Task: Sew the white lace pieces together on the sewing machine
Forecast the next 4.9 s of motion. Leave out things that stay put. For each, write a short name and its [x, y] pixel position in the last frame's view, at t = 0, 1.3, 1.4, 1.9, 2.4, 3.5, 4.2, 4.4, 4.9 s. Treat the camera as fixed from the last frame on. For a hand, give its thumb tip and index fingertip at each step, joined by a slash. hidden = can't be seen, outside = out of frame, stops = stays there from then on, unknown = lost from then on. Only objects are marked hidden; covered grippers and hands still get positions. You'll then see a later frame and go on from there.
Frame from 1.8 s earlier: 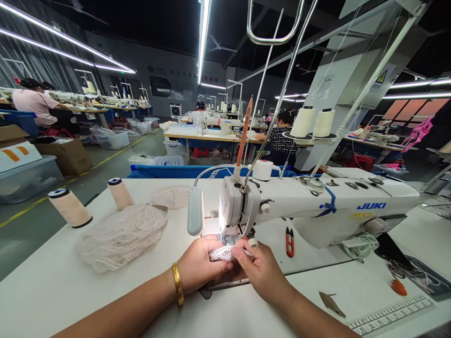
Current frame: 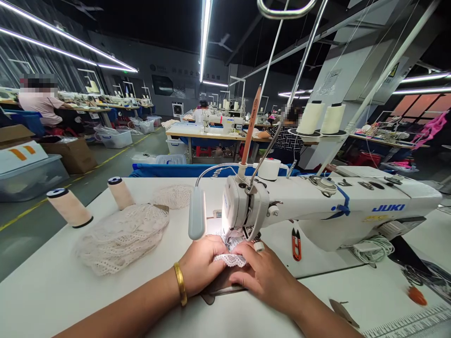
white lace piece: [230, 257] [229, 247] [227, 246] [226, 246] [223, 238] [235, 276] [235, 279] [235, 274] [230, 258]
left hand: [226, 259]/[224, 269] [221, 258]/[229, 267] [221, 263]/[232, 269] [220, 260]/[230, 268] [219, 250]/[225, 258] [214, 270]/[207, 281] [224, 271]/[225, 281] [223, 265]/[227, 272] [225, 286]/[231, 300]
right hand: [231, 269]/[234, 259] [249, 267]/[236, 272] [246, 269]/[236, 275] [249, 265]/[235, 271] [248, 260]/[232, 256] [257, 251]/[252, 266] [250, 268]/[240, 281] [252, 266]/[241, 273] [247, 280]/[236, 291]

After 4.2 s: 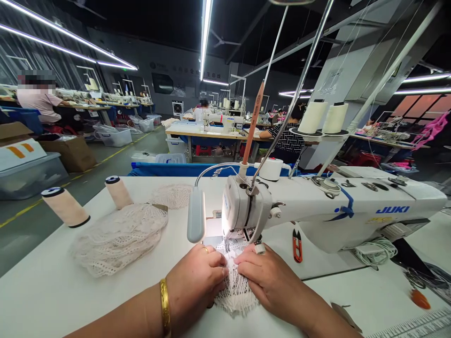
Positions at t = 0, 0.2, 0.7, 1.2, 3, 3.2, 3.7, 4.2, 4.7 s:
white lace piece: [235, 282] [235, 276] [230, 260] [227, 251] [209, 269] [215, 274] [210, 309] [222, 304] [224, 303]
left hand: [223, 274]/[225, 284] [223, 267]/[227, 274] [224, 289]/[231, 304] [221, 275]/[229, 287] [198, 274]/[191, 269] [209, 267]/[211, 261] [214, 281]/[211, 269] [227, 272]/[225, 271] [227, 271]/[229, 282]
right hand: [250, 270]/[240, 284] [252, 268]/[241, 276] [248, 283]/[236, 294] [247, 274]/[233, 280] [225, 285]/[218, 295] [227, 290]/[220, 302] [234, 290]/[233, 299] [233, 273]/[232, 271] [231, 274]/[230, 271]

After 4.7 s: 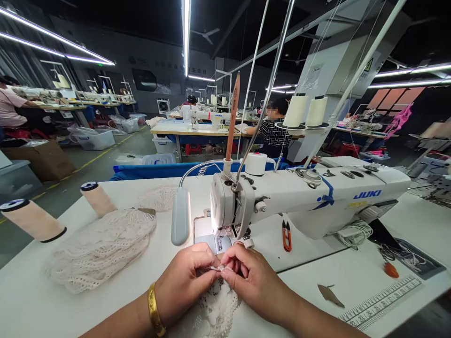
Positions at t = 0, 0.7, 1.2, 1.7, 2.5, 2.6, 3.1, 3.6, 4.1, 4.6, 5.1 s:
white lace piece: [217, 302] [217, 303] [217, 300] [218, 301] [212, 286] [213, 285] [214, 279] [216, 262] [216, 258] [216, 251] [215, 251]
left hand: [219, 270]/[222, 280] [219, 271]/[222, 279] [222, 267]/[220, 278] [211, 260]/[215, 268] [214, 259]/[216, 270] [214, 258]/[220, 265] [212, 258]/[221, 261] [217, 282]/[213, 272] [211, 283]/[217, 276] [219, 252]/[216, 255] [214, 253]/[219, 258]
right hand: [223, 272]/[222, 269] [225, 270]/[229, 276] [225, 266]/[230, 275] [226, 255]/[228, 264] [232, 256]/[221, 262] [233, 255]/[221, 259] [234, 255]/[223, 259] [234, 257]/[223, 257] [228, 260]/[227, 273] [226, 247]/[227, 262] [228, 247]/[225, 259]

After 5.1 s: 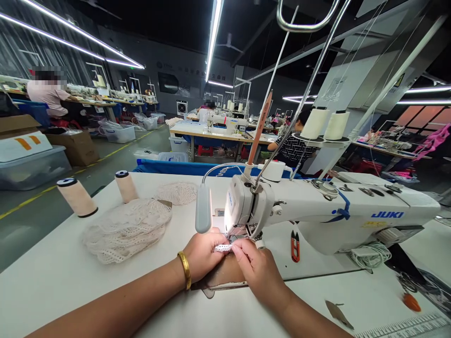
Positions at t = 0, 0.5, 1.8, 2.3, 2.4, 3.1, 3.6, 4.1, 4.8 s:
left hand: [223, 249]/[227, 255] [222, 249]/[226, 253] [226, 245]/[221, 254] [220, 246]/[220, 253] [220, 245]/[219, 254] [223, 243]/[219, 254] [220, 251]/[225, 254] [222, 255]/[219, 267] [225, 272]/[227, 286]
right hand: [237, 245]/[233, 257] [237, 246]/[231, 252] [237, 245]/[232, 249] [238, 246]/[231, 248] [237, 247]/[231, 248] [236, 246]/[232, 252] [237, 249]/[235, 258] [241, 257]/[232, 255] [246, 266]/[240, 278]

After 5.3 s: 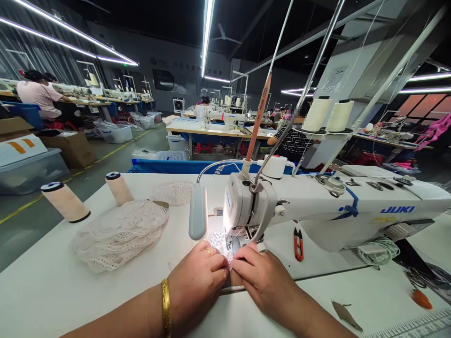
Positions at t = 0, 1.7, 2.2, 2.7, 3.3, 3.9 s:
white lace piece: [223, 248] [222, 238] [223, 288] [235, 267] [235, 262] [234, 248]
left hand: [222, 270]/[229, 282] [223, 255]/[229, 263] [214, 251]/[215, 261] [225, 273]/[232, 277] [228, 269]/[234, 280] [222, 257]/[227, 268]
right hand: [245, 268]/[233, 275] [248, 261]/[230, 257] [245, 260]/[241, 263] [249, 265]/[239, 272] [252, 267]/[239, 273] [243, 269]/[234, 274]

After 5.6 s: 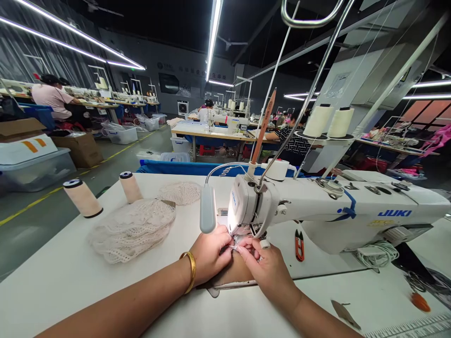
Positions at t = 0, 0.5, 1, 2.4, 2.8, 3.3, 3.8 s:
white lace piece: [235, 244] [236, 243] [238, 244] [239, 282] [246, 291] [245, 290] [230, 298]
right hand: [242, 245]/[238, 252] [243, 244]/[239, 250] [243, 256]/[239, 262] [239, 270]/[238, 260] [248, 259]/[247, 254] [249, 257]/[248, 256] [241, 276]/[234, 276]

